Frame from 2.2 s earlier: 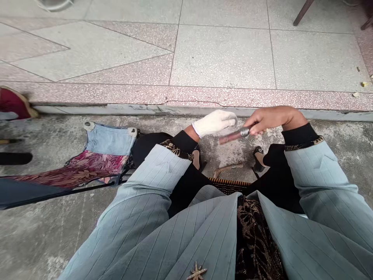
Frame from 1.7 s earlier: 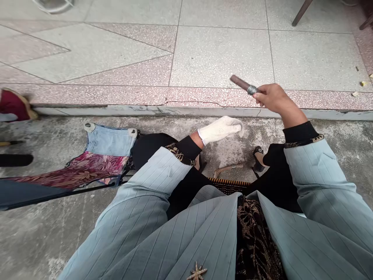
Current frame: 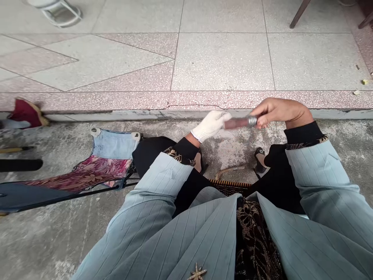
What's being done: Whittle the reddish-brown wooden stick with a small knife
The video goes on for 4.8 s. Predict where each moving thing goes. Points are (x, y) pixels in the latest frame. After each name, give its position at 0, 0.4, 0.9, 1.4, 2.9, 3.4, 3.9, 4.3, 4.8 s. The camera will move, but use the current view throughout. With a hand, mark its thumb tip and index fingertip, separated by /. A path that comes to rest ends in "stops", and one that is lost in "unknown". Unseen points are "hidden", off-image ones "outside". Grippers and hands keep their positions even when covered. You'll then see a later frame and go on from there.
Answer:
reddish-brown wooden stick wrapped with wire: (259, 121) (259, 104) (251, 135) (252, 102) (267, 122) (258, 96) (263, 117) (248, 133) (254, 98)
left hand: (233, 116)/(223, 126) (241, 134)/(234, 138) (236, 126)/(228, 133) (243, 131)/(234, 137) (236, 124)/(231, 129) (238, 117)/(232, 129) (237, 124)/(232, 130) (234, 117)/(227, 126) (242, 122)/(235, 134)
right hand: (251, 126)/(249, 128) (254, 107)/(256, 112) (250, 143)/(251, 143) (244, 102)/(248, 108) (250, 131)/(254, 130) (249, 97)/(254, 104) (250, 120)/(253, 120) (248, 139)/(253, 140) (242, 94)/(247, 105)

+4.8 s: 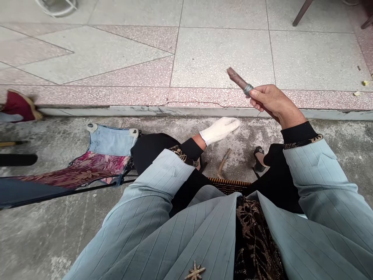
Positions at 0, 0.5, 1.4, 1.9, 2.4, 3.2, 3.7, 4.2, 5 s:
reddish-brown wooden stick wrapped with wire: (255, 96) (255, 130) (247, 100) (251, 74) (275, 72) (292, 92) (298, 88) (295, 74) (267, 63)
left hand: (243, 120)/(235, 132) (239, 127)/(232, 133) (238, 113)/(239, 115) (225, 117)/(231, 104) (222, 93)/(224, 93) (212, 89)/(205, 86) (189, 81)/(188, 70) (179, 74)/(174, 64) (205, 87)/(203, 79)
right hand: (244, 92)/(248, 103) (248, 139)/(251, 136) (244, 94)/(238, 106) (249, 68)/(240, 78) (277, 60)/(265, 70) (304, 75)/(287, 79) (312, 75)/(289, 81) (300, 62)/(283, 67) (269, 52)/(255, 60)

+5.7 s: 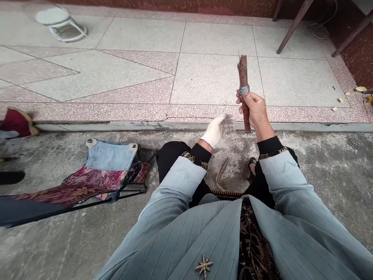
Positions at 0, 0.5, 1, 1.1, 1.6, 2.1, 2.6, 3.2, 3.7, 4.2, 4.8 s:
reddish-brown wooden stick wrapped with wire: (245, 96) (250, 100) (253, 99) (252, 98) (252, 97) (257, 94) (258, 94) (260, 92) (265, 90) (267, 91) (265, 93)
left hand: (228, 113)/(231, 116) (219, 114)/(222, 115) (214, 116)/(215, 113) (214, 116)/(215, 113) (217, 118)/(221, 116) (222, 125)/(225, 116) (233, 126)/(235, 118) (237, 132)/(238, 124) (231, 121)/(230, 119) (226, 122)/(239, 118) (224, 117)/(229, 112)
right hand: (245, 91)/(235, 93) (249, 91)/(242, 96) (254, 90)/(246, 94) (252, 90)/(245, 94) (251, 93)/(244, 97) (259, 88)/(248, 93) (260, 89)/(247, 93) (264, 85)/(251, 89) (268, 82)/(256, 88) (272, 83)/(259, 87) (268, 85)/(258, 90)

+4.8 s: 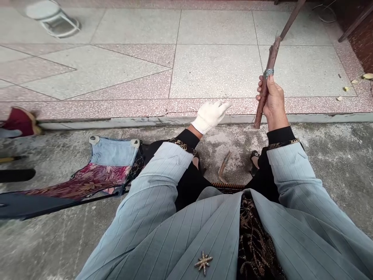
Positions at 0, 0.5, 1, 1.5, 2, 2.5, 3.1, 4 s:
reddish-brown wooden stick wrapped with wire: (266, 82) (264, 80) (259, 52) (245, 70) (244, 92) (249, 100) (294, 54) (325, 68)
left hand: (224, 110)/(229, 104) (227, 111)/(230, 116) (228, 104)/(231, 108) (230, 93)/(235, 97) (225, 110)/(228, 113) (232, 115)/(233, 118) (225, 112)/(230, 111) (208, 108)/(211, 108)
right hand: (270, 73)/(259, 79) (265, 73)/(254, 79) (259, 49)/(247, 57) (242, 61)/(235, 74) (237, 90)/(241, 98) (242, 105)/(240, 111) (306, 46)/(282, 57) (346, 56)/(326, 60)

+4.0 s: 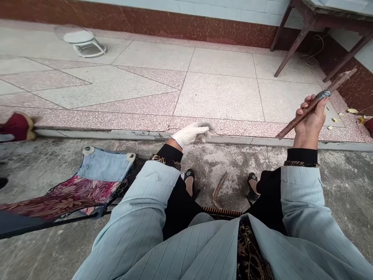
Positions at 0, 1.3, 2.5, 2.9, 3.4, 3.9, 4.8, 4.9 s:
reddish-brown wooden stick wrapped with wire: (315, 103) (246, 137) (249, 147) (251, 129) (251, 136) (255, 111) (258, 106) (258, 104)
left hand: (212, 130)/(214, 130) (230, 141)/(230, 143) (237, 143)/(237, 146) (234, 144)/(235, 149) (234, 139)/(235, 143) (228, 125)/(234, 130) (238, 136)/(238, 118) (236, 135)/(235, 114)
right hand: (331, 96)/(315, 97) (240, 138)/(243, 140) (247, 153)/(246, 155) (245, 131)/(249, 136) (247, 141)/(242, 141) (258, 111)/(247, 112) (260, 102)/(245, 99) (261, 100)/(246, 97)

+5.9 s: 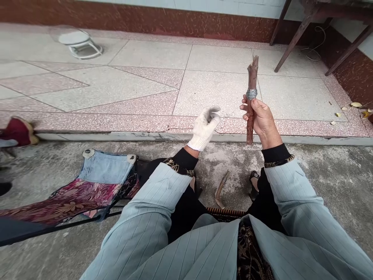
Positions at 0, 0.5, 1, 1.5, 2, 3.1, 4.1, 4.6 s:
reddish-brown wooden stick wrapped with wire: (251, 101) (258, 99) (254, 104) (252, 104) (258, 103) (285, 99) (242, 122) (252, 148)
left hand: (219, 117)/(220, 111) (217, 125)/(214, 131) (205, 114)/(199, 93) (208, 112)/(195, 95) (198, 104)/(200, 99) (206, 120)/(208, 118) (229, 134)/(232, 136) (230, 140)/(231, 143)
right hand: (253, 98)/(241, 94) (259, 95)/(249, 93) (255, 97)/(248, 99) (253, 99)/(246, 101) (259, 95)/(252, 98) (288, 91)/(277, 94) (238, 120)/(237, 126) (250, 153)/(252, 154)

